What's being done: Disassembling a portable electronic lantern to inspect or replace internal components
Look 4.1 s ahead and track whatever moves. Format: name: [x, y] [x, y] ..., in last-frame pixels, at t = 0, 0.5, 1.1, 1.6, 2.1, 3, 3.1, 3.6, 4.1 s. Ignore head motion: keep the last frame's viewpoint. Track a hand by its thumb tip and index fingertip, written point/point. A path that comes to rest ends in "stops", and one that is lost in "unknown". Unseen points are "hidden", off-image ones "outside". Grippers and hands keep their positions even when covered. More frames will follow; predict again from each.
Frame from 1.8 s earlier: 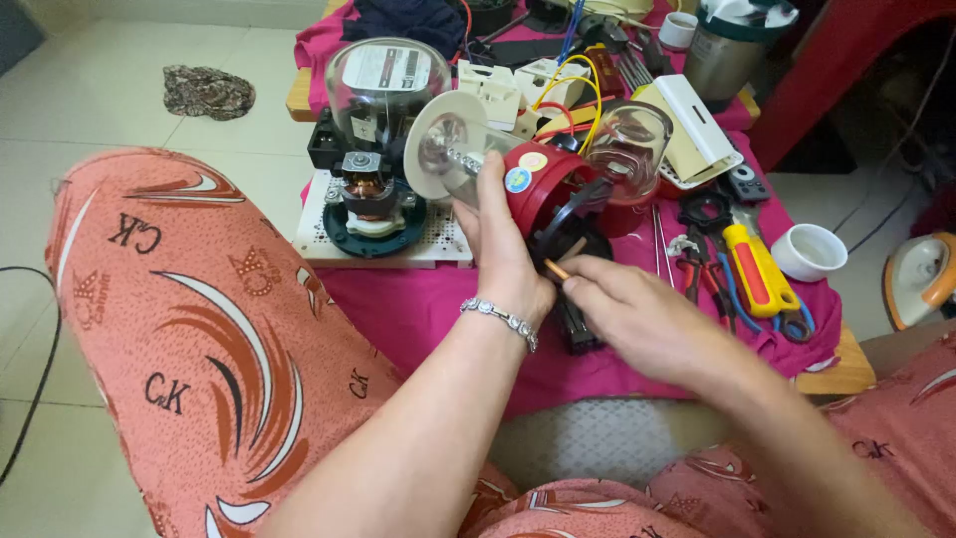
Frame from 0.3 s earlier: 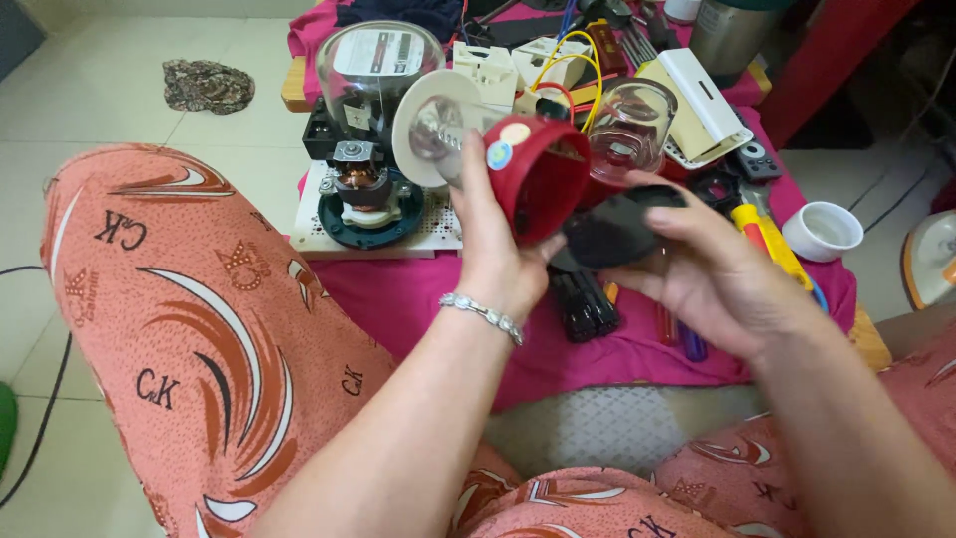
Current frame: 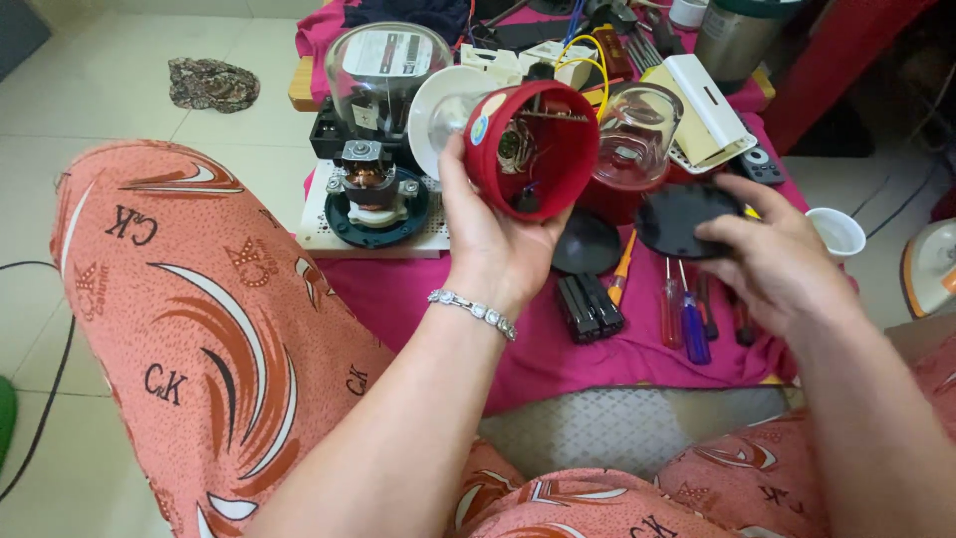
red lantern with clear globe: [515, 146] [535, 106] [557, 118] [565, 188] [535, 235] [525, 222] [535, 224] [571, 222] [564, 229]
black round base cover: [690, 220] [683, 230] [674, 242] stops
black battery with yellow pad: [589, 306] [589, 306] [594, 274] [681, 167] [632, 177] [629, 173] [639, 172] [718, 146] [646, 166]
left hand: [455, 139]/[502, 123] [449, 103]/[546, 98] [465, 98]/[547, 119] [473, 170]/[584, 211] [452, 228]/[550, 253] [582, 287]/[448, 194] [572, 282]/[460, 174] [618, 287]/[504, 165] [611, 288]/[494, 170]
right hand: [710, 233]/[717, 177] [638, 263]/[653, 249] [605, 300]/[617, 280] [735, 162]/[657, 150] [679, 168]/[615, 172] [673, 163]/[618, 162] [684, 169]/[628, 159] [735, 161]/[700, 140] [670, 195]/[666, 138]

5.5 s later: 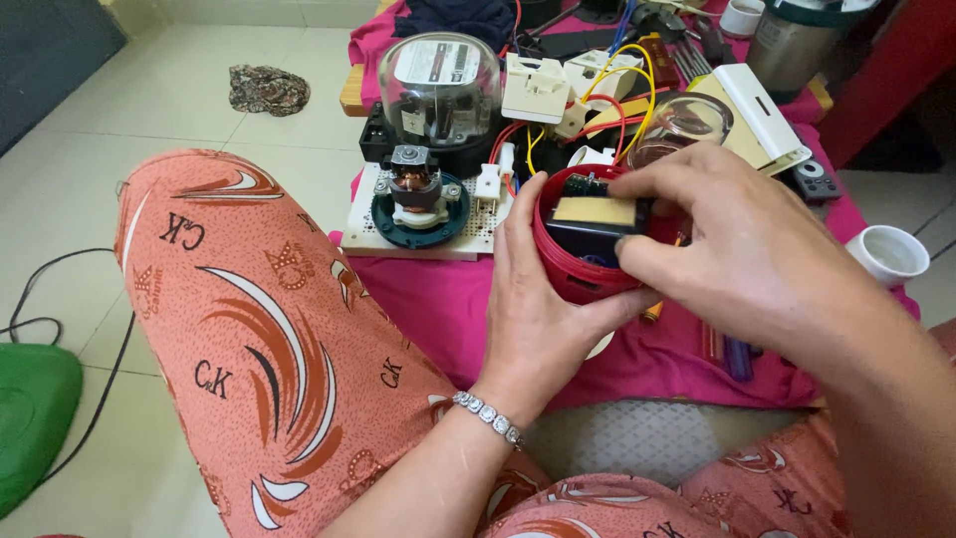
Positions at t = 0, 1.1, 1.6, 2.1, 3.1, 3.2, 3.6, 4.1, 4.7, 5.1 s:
red lantern with clear globe: [590, 254] [600, 256] [602, 255] [605, 255] [610, 255] [609, 258] [615, 257] [607, 251] [597, 248] [598, 253]
left hand: [652, 299]/[539, 180] [654, 309]/[550, 182] [652, 307]/[547, 183] [655, 309]/[550, 183] [655, 316]/[553, 184] [653, 316]/[551, 186] [654, 320]/[552, 188] [649, 313]/[542, 184] [638, 301]/[535, 186] [619, 291]/[525, 193]
right hand: [643, 250]/[628, 198] [630, 264]/[648, 227] [636, 272]/[641, 211] [629, 267]/[639, 208] [666, 244]/[654, 237] [660, 246]/[652, 240] [653, 230]/[658, 172] [664, 206]/[635, 188] [666, 223]/[627, 187] [680, 198]/[647, 174]

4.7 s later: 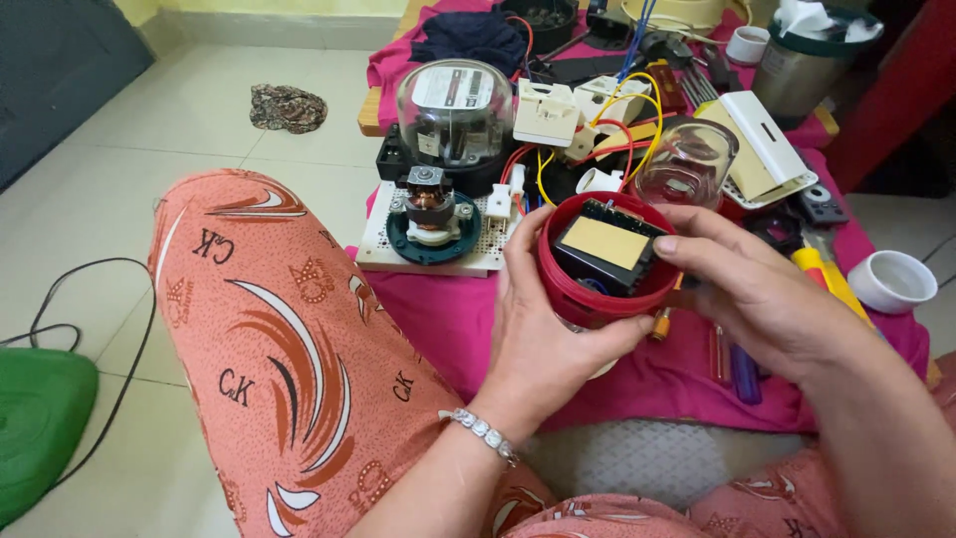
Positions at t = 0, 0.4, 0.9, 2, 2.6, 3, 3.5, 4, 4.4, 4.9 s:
red lantern with clear globe: [605, 272] [606, 277] [570, 282] [587, 288] [589, 290] [592, 290] [597, 289] [600, 297] [604, 300] [617, 291]
black battery with yellow pad: [603, 251] [613, 253] [567, 242] [592, 258] [595, 260] [598, 261] [600, 261] [600, 258] [603, 259] [674, 190]
left hand: [645, 325]/[546, 212] [626, 316]/[535, 219] [493, 241]/[532, 209] [559, 238]/[579, 206] [560, 242]/[579, 208] [563, 242]/[581, 210] [544, 222]/[571, 212] [539, 231]/[578, 209] [543, 231]/[588, 210] [544, 234]/[588, 212]
right hand: [672, 250]/[635, 214] [687, 226]/[655, 201] [631, 328]/[623, 228] [614, 338]/[596, 231] [615, 341]/[596, 236] [618, 341]/[599, 235] [647, 349]/[613, 219] [593, 276]/[601, 234] [604, 279]/[604, 252] [735, 168]/[675, 136]

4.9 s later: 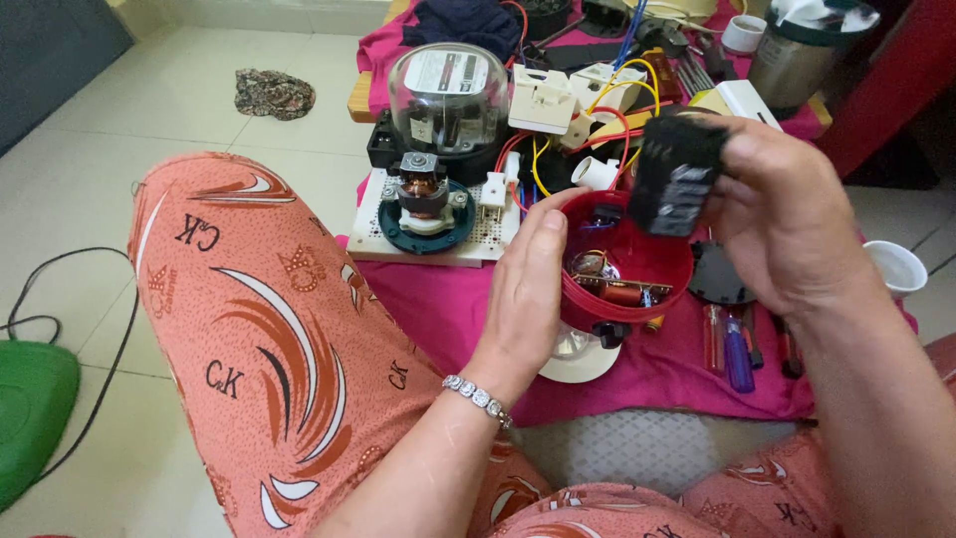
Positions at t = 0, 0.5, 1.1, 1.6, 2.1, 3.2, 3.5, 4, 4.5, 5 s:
black battery with yellow pad: [677, 176] [764, 138] [717, 166] [694, 194] [654, 215] [614, 255] [615, 260] stops
left hand: [547, 220]/[589, 199] [542, 227]/[585, 201] [538, 232]/[581, 200] [530, 235]/[570, 201] [541, 235]/[580, 203] [545, 238]/[576, 201] [546, 241]/[577, 203] [549, 240]/[582, 205] stops
right hand: [739, 153]/[677, 121] [813, 123]/[731, 68] [787, 145]/[710, 124] [761, 193]/[697, 137] [714, 263]/[681, 143] [678, 290]/[643, 231] [679, 290]/[645, 225] [683, 295]/[658, 228] [669, 295]/[633, 238] [690, 292]/[648, 238]

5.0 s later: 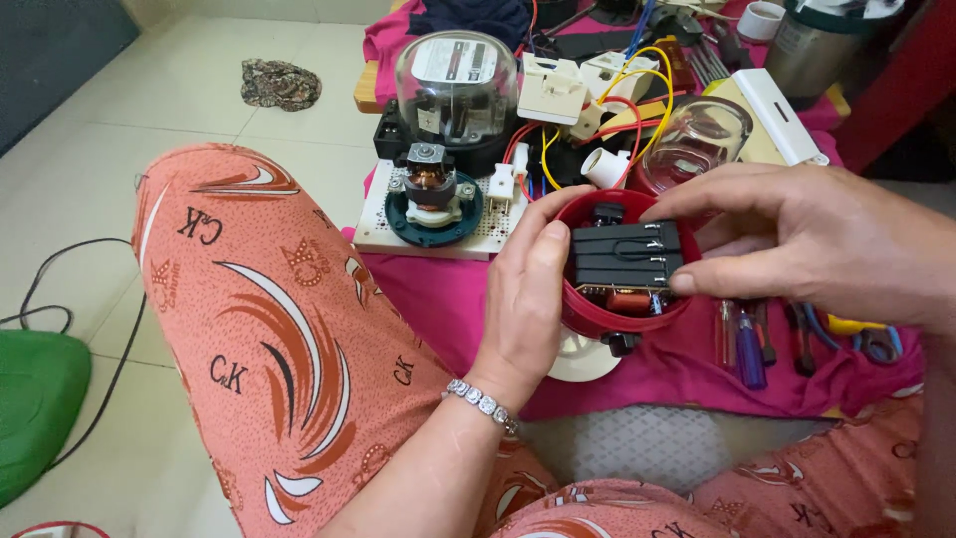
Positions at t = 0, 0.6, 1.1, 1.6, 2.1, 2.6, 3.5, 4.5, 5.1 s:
red lantern with clear globe: [620, 284] [623, 283] [623, 281] [613, 280] [614, 292] [610, 270] [634, 266] [624, 302] [629, 291]
black battery with yellow pad: [626, 256] [630, 258] [636, 256] [622, 248] [611, 222] [592, 199] [679, 162] [644, 256] [645, 272]
left hand: [554, 234]/[591, 197] [564, 233]/[596, 187] [575, 247]/[602, 180] [557, 241]/[588, 176] [651, 235]/[611, 212] [609, 195]/[589, 181] [664, 331]/[604, 133] [665, 375]/[544, 163] [673, 376]/[556, 165]
right hand: [699, 286]/[657, 231] [690, 273]/[658, 232] [652, 251]/[654, 238] [722, 275]/[675, 217] [687, 252]/[639, 195] [675, 254]/[639, 196] [723, 158]/[674, 133] [672, 306]/[651, 217] [661, 313]/[650, 241]

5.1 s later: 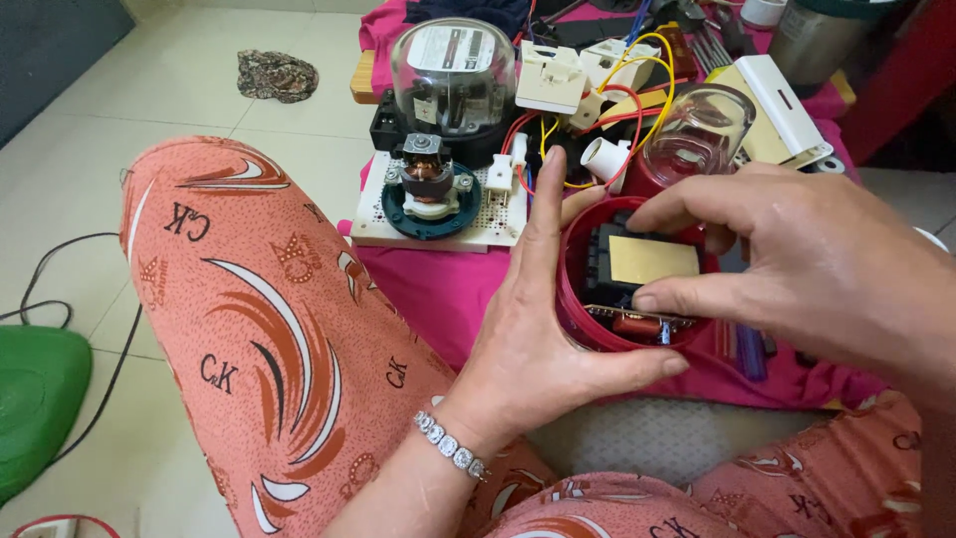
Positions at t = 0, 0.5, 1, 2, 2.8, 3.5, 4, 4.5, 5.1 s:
red lantern with clear globe: [627, 284] [635, 277] [628, 270] [630, 269] [625, 271] [612, 264] [615, 267] [614, 263] [608, 263]
black battery with yellow pad: [645, 265] [645, 271] [637, 264] [637, 264] [636, 264] [619, 246] stops
left hand: [672, 370]/[553, 154] [674, 367]/[565, 151] [669, 355]/[554, 147] [662, 353]/[615, 256] [665, 347]/[611, 249] [652, 324]/[589, 226] [655, 329]/[605, 239] [650, 324]/[605, 250] [649, 323]/[602, 251]
right hand: [661, 306]/[651, 232] [671, 310]/[652, 232] [667, 305]/[651, 225] [728, 243]/[698, 222] [665, 256]/[637, 223] [656, 224]/[630, 208] [650, 244]/[618, 218] stops

